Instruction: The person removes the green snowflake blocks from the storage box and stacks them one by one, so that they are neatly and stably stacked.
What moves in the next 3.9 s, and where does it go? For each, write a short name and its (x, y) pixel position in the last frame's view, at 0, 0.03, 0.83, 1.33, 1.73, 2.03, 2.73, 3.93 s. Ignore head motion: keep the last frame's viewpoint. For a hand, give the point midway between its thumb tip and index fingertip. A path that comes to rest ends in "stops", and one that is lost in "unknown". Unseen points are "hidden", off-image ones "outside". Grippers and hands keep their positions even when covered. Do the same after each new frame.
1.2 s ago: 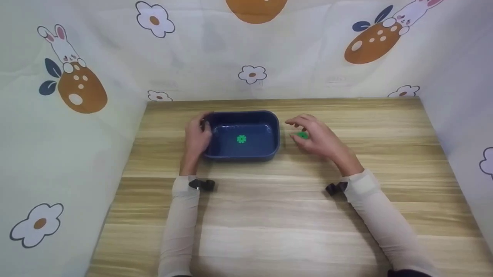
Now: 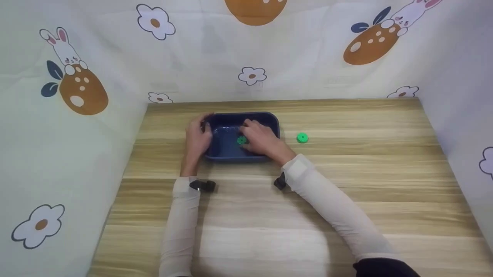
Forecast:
green snowflake block: (242, 141) (242, 141) (245, 140) (246, 135) (259, 130) (275, 128) (305, 134) (303, 137)
right hand: (238, 141) (238, 141) (245, 144) (245, 138) (257, 134) (274, 133) (303, 138) (301, 140)

